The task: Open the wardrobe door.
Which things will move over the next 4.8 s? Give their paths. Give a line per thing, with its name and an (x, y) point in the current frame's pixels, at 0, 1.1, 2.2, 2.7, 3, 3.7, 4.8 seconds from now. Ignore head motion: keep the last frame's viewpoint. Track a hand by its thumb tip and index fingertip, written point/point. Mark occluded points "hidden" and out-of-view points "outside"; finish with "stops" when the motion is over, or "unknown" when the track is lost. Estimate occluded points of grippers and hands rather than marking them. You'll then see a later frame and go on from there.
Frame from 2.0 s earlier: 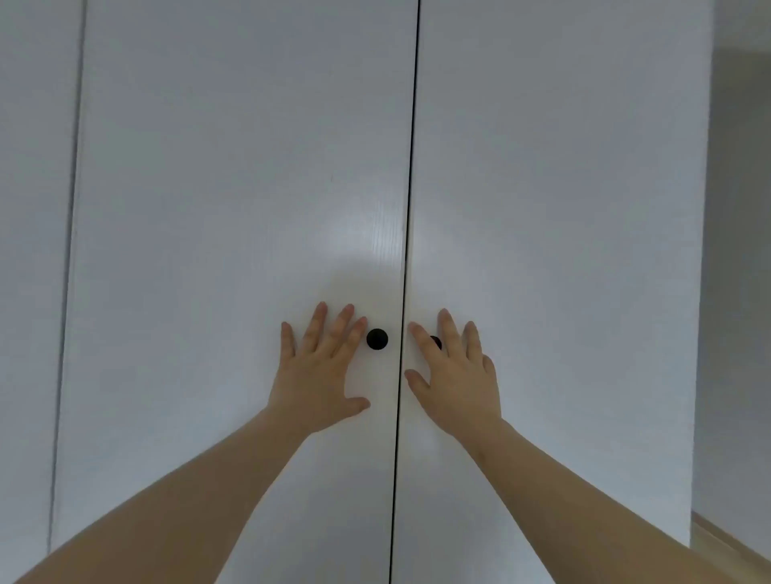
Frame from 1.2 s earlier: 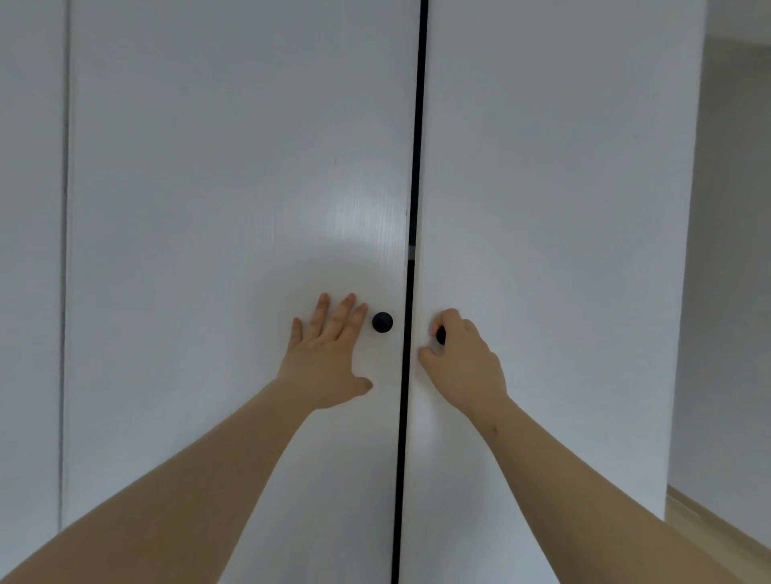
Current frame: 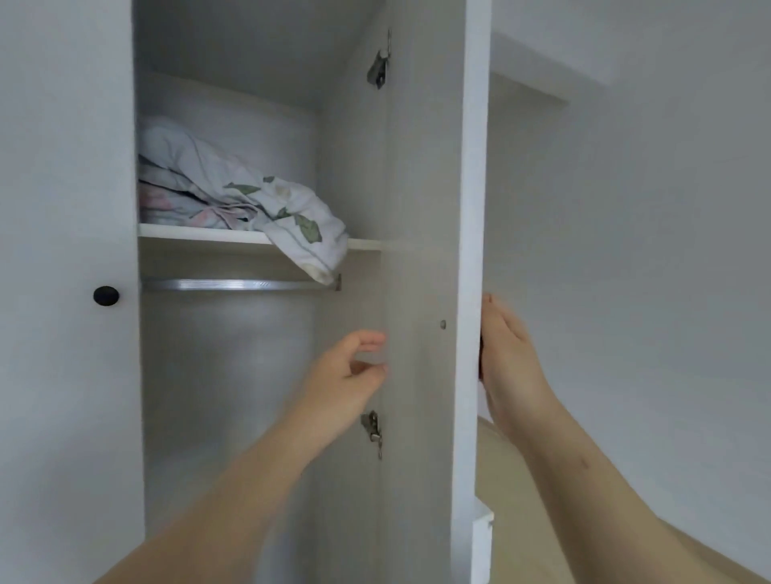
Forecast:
white wardrobe door with black knob: (436, 289) (465, 261) stops
white wardrobe door with black knob: (66, 289) (66, 289) (66, 289) (66, 289) outside outside outside
left hand: (384, 365)/(393, 342) (411, 346)/(423, 332) (152, 323)/(131, 263) (126, 341)/(121, 276) (83, 359)/(63, 274) outside unknown
right hand: (466, 299)/(464, 331) (493, 297)/(488, 309) (190, 342)/(189, 356) (194, 362)/(195, 379) (161, 377)/(161, 397) outside unknown

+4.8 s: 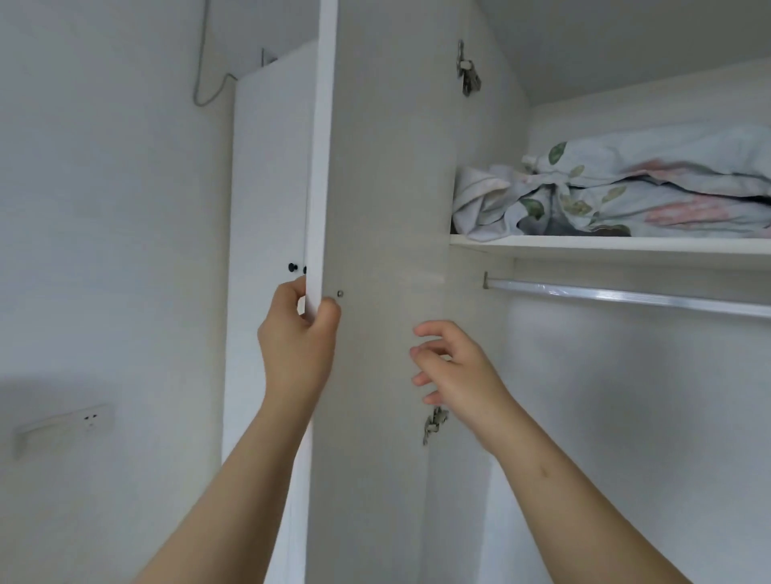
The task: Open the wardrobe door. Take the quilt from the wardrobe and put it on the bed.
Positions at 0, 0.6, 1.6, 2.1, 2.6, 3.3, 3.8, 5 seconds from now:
white wardrobe door with black knob: (376, 289) (355, 270) (508, 121) stops
floral pillow-shaped quilt: (675, 157) (675, 157) (675, 157) (675, 157) (675, 157) (737, 190) (757, 185) (761, 180)
left hand: (325, 298)/(327, 286) (338, 303)/(323, 265) (698, 245)/(701, 228) (692, 198)/(678, 199) (694, 179)/(702, 140) (706, 186)/(716, 124) (678, 185)/(672, 186) (711, 144)/(684, 161)
right hand: (409, 344)/(409, 331) (408, 335)/(404, 321) outside (745, 211)/(744, 200) (754, 187)/(760, 148) outside/(769, 159) (742, 179)/(754, 189) outside

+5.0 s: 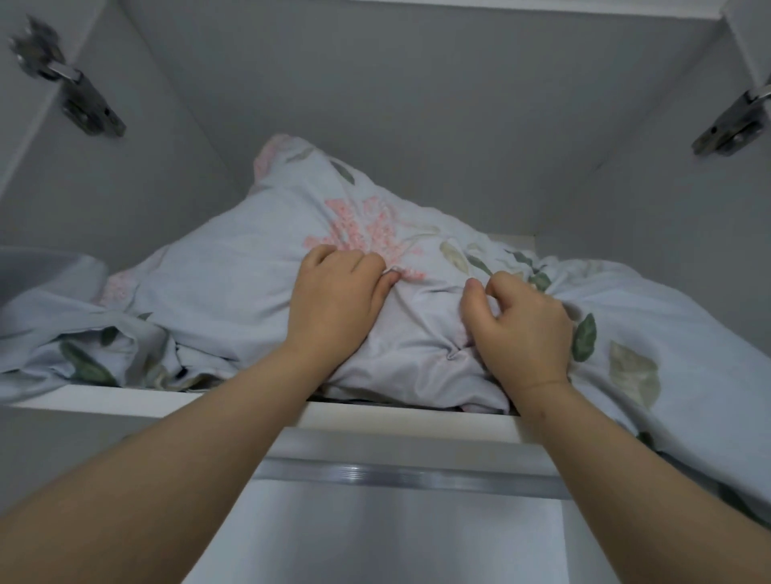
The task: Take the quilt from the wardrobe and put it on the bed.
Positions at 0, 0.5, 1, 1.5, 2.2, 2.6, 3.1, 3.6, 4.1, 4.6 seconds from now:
floral pillow-shaped quilt: (422, 289) (425, 265) (413, 335) (318, 456) hidden hidden hidden hidden hidden hidden
left hand: (390, 264)/(366, 283) (400, 229)/(355, 257) (375, 277)/(317, 299) (235, 414)/(141, 451) unknown
right hand: (471, 275)/(495, 316) (457, 288)/(495, 303) (491, 279)/(531, 328) (390, 420)/(452, 484) unknown

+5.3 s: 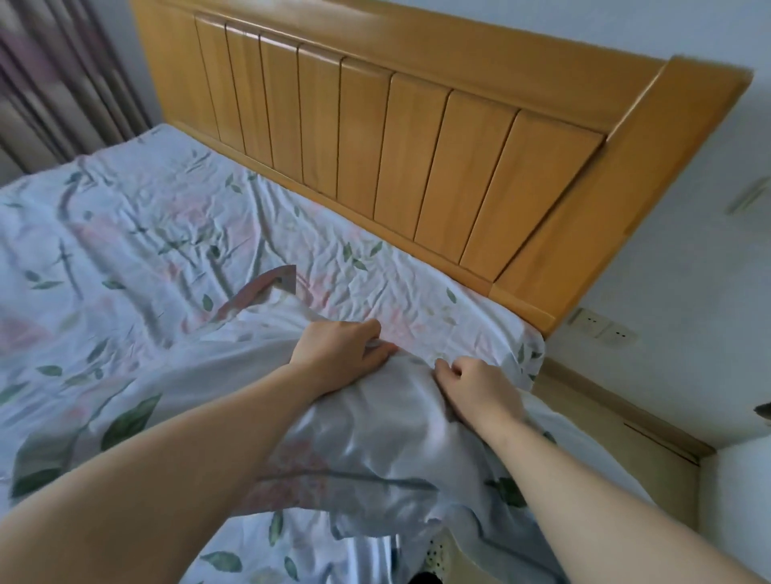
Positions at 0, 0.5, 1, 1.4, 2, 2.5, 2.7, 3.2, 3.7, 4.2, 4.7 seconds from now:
floral pillow-shaped quilt: (379, 434) (383, 354) (380, 392) (386, 391) (385, 372) (379, 280) (380, 258) (399, 279) (391, 282) (381, 287) (377, 292)
left hand: (396, 336)/(367, 336) (369, 310)/(352, 323) (357, 383)/(346, 372) (354, 399)/(348, 365) (342, 343)/(344, 341) (334, 240)/(338, 237) (334, 218)/(333, 205) (375, 278)/(366, 272) (351, 302)/(348, 304) (340, 299)/(343, 309) (329, 310)/(329, 314)
right hand: (437, 353)/(453, 388) (411, 319)/(419, 336) (392, 413)/(401, 409) (398, 409)/(415, 366) (415, 368)/(422, 364) (414, 275)/(414, 275) (400, 238)/(400, 240) (429, 282)/(443, 271) (426, 281)/(444, 284) (421, 306)/(433, 317) (426, 306)/(438, 317)

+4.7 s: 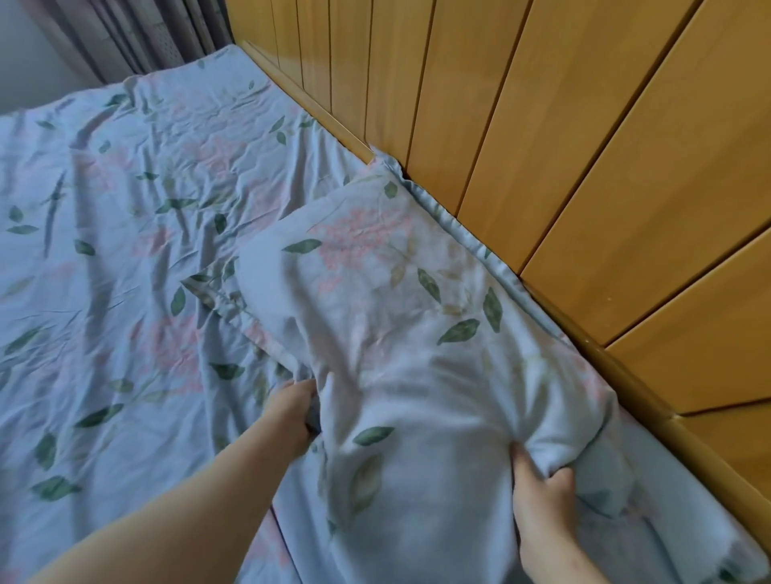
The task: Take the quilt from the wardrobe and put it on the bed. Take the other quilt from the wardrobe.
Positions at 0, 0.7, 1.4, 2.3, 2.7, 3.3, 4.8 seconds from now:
floral pillow-shaped quilt: (422, 373) (394, 396) hidden hidden hidden hidden hidden
left hand: (328, 383)/(329, 383) (300, 454)/(303, 419) unknown
right hand: (514, 439)/(532, 462) (496, 498)/(523, 477) unknown

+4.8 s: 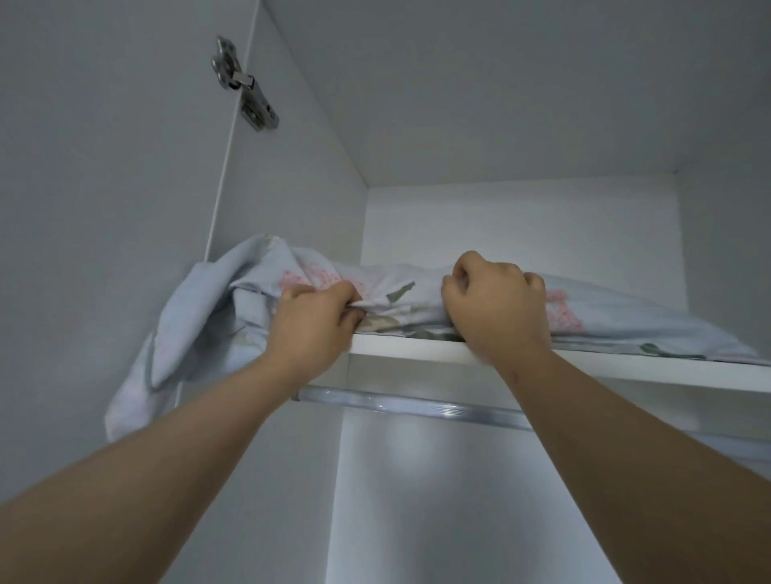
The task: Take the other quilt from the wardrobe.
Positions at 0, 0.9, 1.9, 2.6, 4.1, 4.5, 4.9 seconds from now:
floral pillow-shaped quilt: (410, 303) (401, 326) (397, 337) (377, 575) hidden hidden hidden
left hand: (361, 295)/(351, 300) (403, 296)/(391, 230) (364, 264)/(342, 282) (334, 468)/(299, 487) unknown
right hand: (458, 270)/(458, 271) (456, 257)/(477, 296) (410, 268)/(433, 285) (352, 525)/(430, 509) unknown

